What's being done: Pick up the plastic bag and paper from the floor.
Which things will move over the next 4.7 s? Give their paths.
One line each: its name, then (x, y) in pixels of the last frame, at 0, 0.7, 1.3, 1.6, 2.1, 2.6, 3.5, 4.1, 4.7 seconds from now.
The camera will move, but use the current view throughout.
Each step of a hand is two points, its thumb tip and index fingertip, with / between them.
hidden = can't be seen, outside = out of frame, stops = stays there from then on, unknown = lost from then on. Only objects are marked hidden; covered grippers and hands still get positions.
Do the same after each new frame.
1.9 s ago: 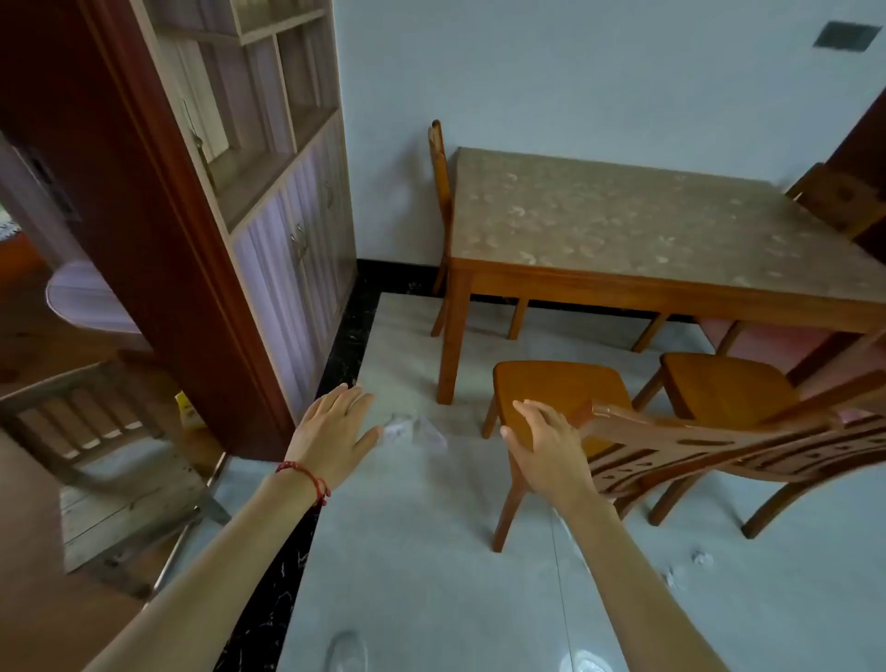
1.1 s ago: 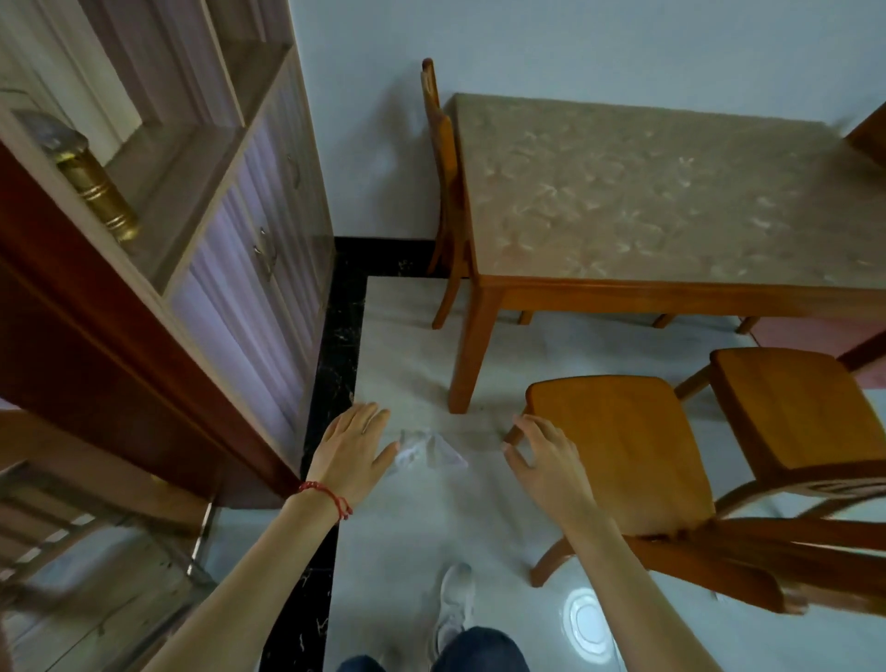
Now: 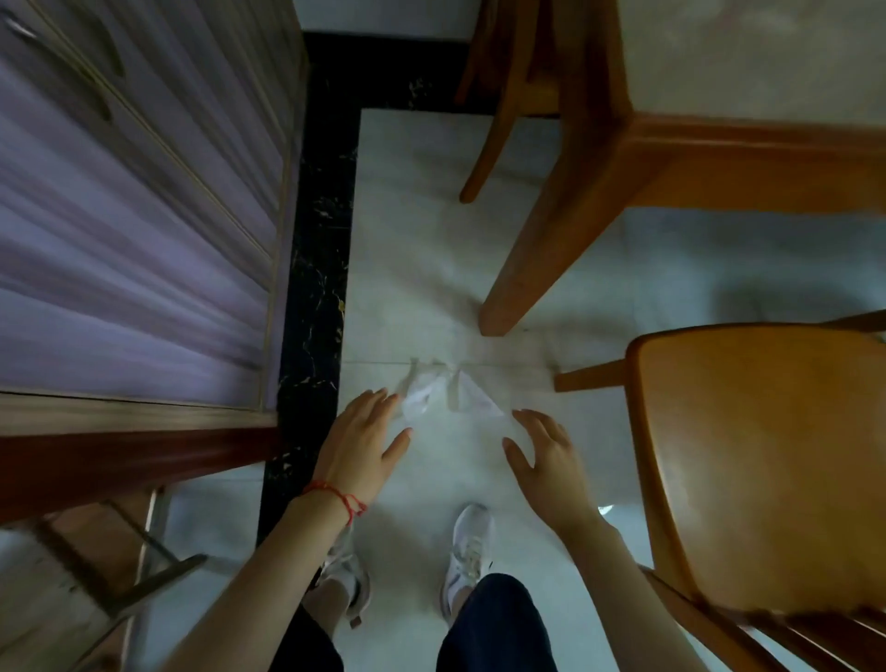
crumpled clear plastic bag: (425, 389) (425, 389) (424, 390) (416, 396) (424, 394) (423, 392) (407, 406) (377, 396) (267, 394)
white paper packet with purple print: (475, 398) (475, 398) (475, 398) (475, 398) (487, 369) (490, 364) (483, 388) (490, 384) (477, 377)
left hand: (413, 423)/(394, 394) (413, 397)/(402, 379) (428, 389)/(418, 385) (414, 395)/(412, 394) (423, 393)/(420, 392) (423, 389)/(420, 386) (406, 400)/(398, 407) (372, 389)/(358, 401) (257, 384)/(230, 409)
right hand: (506, 440)/(514, 412) (471, 408)/(478, 396) (472, 412)/(475, 397) (465, 407)/(467, 392) (475, 389)/(486, 367) (486, 366)/(498, 358) (486, 375)/(481, 379) (501, 364)/(492, 370) (508, 342)/(491, 358)

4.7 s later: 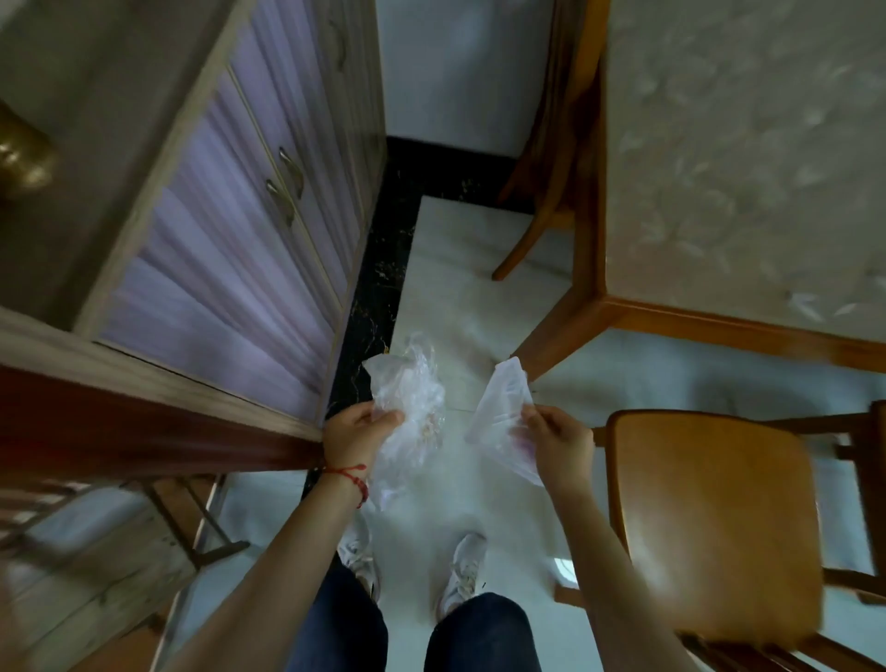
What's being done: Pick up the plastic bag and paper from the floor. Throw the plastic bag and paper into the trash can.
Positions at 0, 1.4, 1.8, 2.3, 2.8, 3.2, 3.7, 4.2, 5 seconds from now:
crumpled clear plastic bag: (406, 416) (273, 635) outside outside outside outside hidden hidden hidden
white paper packet with purple print: (505, 423) (383, 481) outside outside outside outside outside outside outside
left hand: (404, 410)/(395, 420) (271, 650)/(264, 644) outside outside outside outside unknown
right hand: (527, 407)/(518, 413) (398, 470)/(394, 495) outside outside outside outside unknown

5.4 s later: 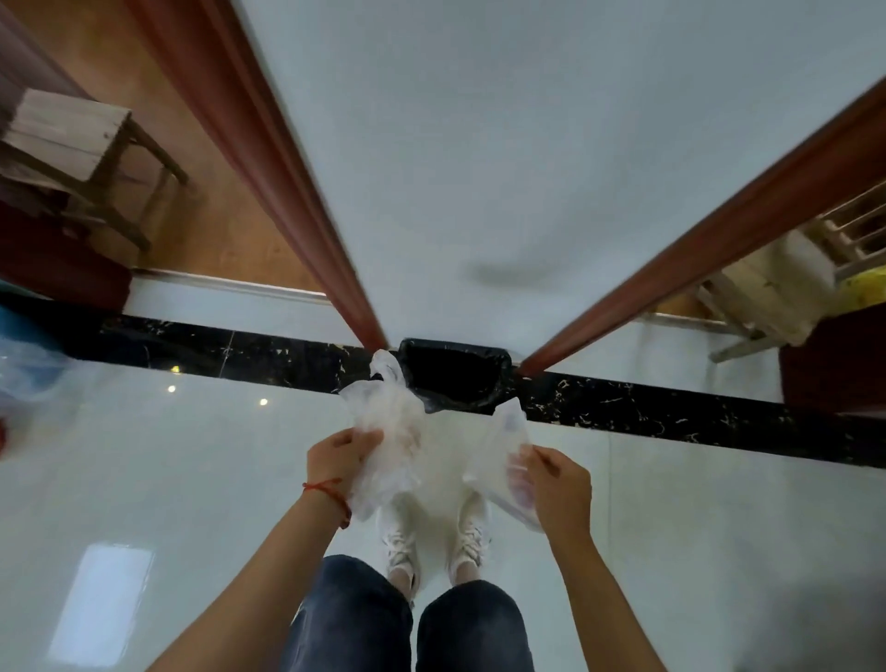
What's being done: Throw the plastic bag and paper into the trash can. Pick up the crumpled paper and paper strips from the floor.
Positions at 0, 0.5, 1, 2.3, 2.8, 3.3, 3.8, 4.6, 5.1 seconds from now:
crumpled clear plastic bag: (385, 432) (429, 391) (454, 368) hidden hidden hidden hidden hidden hidden
white paper packet with purple print: (504, 463) (513, 472) (517, 450) (463, 376) (463, 376) (463, 376) (463, 376) hidden hidden
left hand: (380, 428)/(377, 434) (426, 390)/(416, 397) (431, 367)/(428, 366) (414, 405)/(403, 397) (420, 411)/(408, 387) (466, 417)/(449, 383) (488, 452)/(474, 431) outside outside
right hand: (524, 447)/(515, 455) (529, 456)/(522, 456) (535, 434)/(529, 434) (493, 383)/(498, 385) (493, 401)/(501, 381) (538, 422)/(550, 392) (581, 505)/(605, 488) outside outside

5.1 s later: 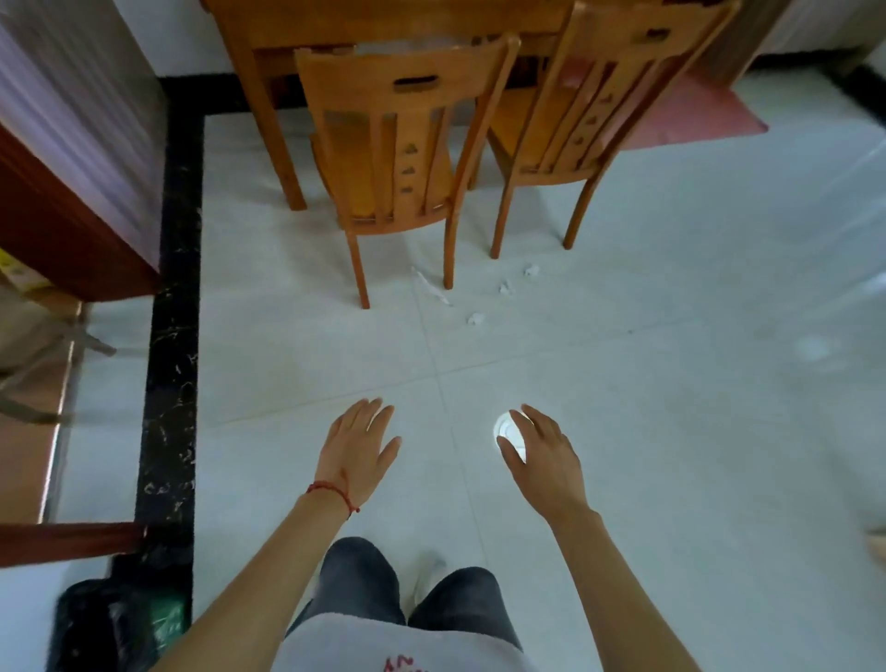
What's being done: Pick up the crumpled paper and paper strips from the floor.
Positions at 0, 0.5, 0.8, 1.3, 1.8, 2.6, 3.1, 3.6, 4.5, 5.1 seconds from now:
left hand: (397, 435)/(386, 398) (430, 347)/(421, 324) (439, 284)/(432, 266) (473, 237)/(462, 225) (488, 234)/(479, 227) (461, 291)/(455, 287) (458, 307)/(449, 303) (453, 309)/(444, 309) (441, 301)/(438, 301) (450, 312)/(454, 311)
right hand: (502, 436)/(511, 410) (521, 359)/(531, 342) (523, 297)/(532, 286) (538, 245)/(543, 238) (533, 236)/(536, 233) (494, 290)/(497, 284) (480, 313)/(482, 305) (469, 320)/(469, 316) (476, 313)/(476, 312) (481, 311)/(481, 307)

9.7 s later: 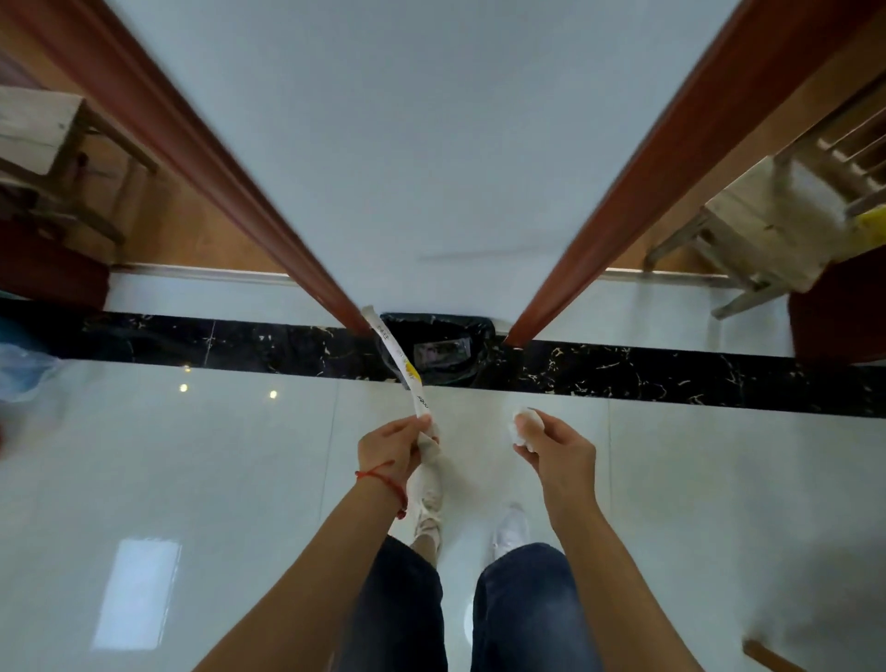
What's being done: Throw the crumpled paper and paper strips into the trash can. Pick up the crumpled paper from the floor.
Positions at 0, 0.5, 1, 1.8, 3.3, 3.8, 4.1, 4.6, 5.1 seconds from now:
long white printed paper strip: (406, 369) (411, 354) (430, 343) (430, 343) hidden hidden hidden hidden hidden
crumpled white paper ball: (526, 427) (520, 383) (512, 373) (442, 328) (520, 395) hidden hidden hidden hidden
left hand: (428, 420)/(429, 423) (437, 372)/(439, 375) (434, 339)/(438, 345) (397, 364)/(386, 348) (524, 383)/(495, 326) (586, 398)/(584, 335) (630, 498)/(614, 422) outside outside
right hand: (518, 418)/(519, 409) (513, 380)/(516, 372) (505, 369)/(508, 363) (450, 327)/(463, 343) (644, 410)/(664, 369) (771, 511)/(767, 500) outside outside outside

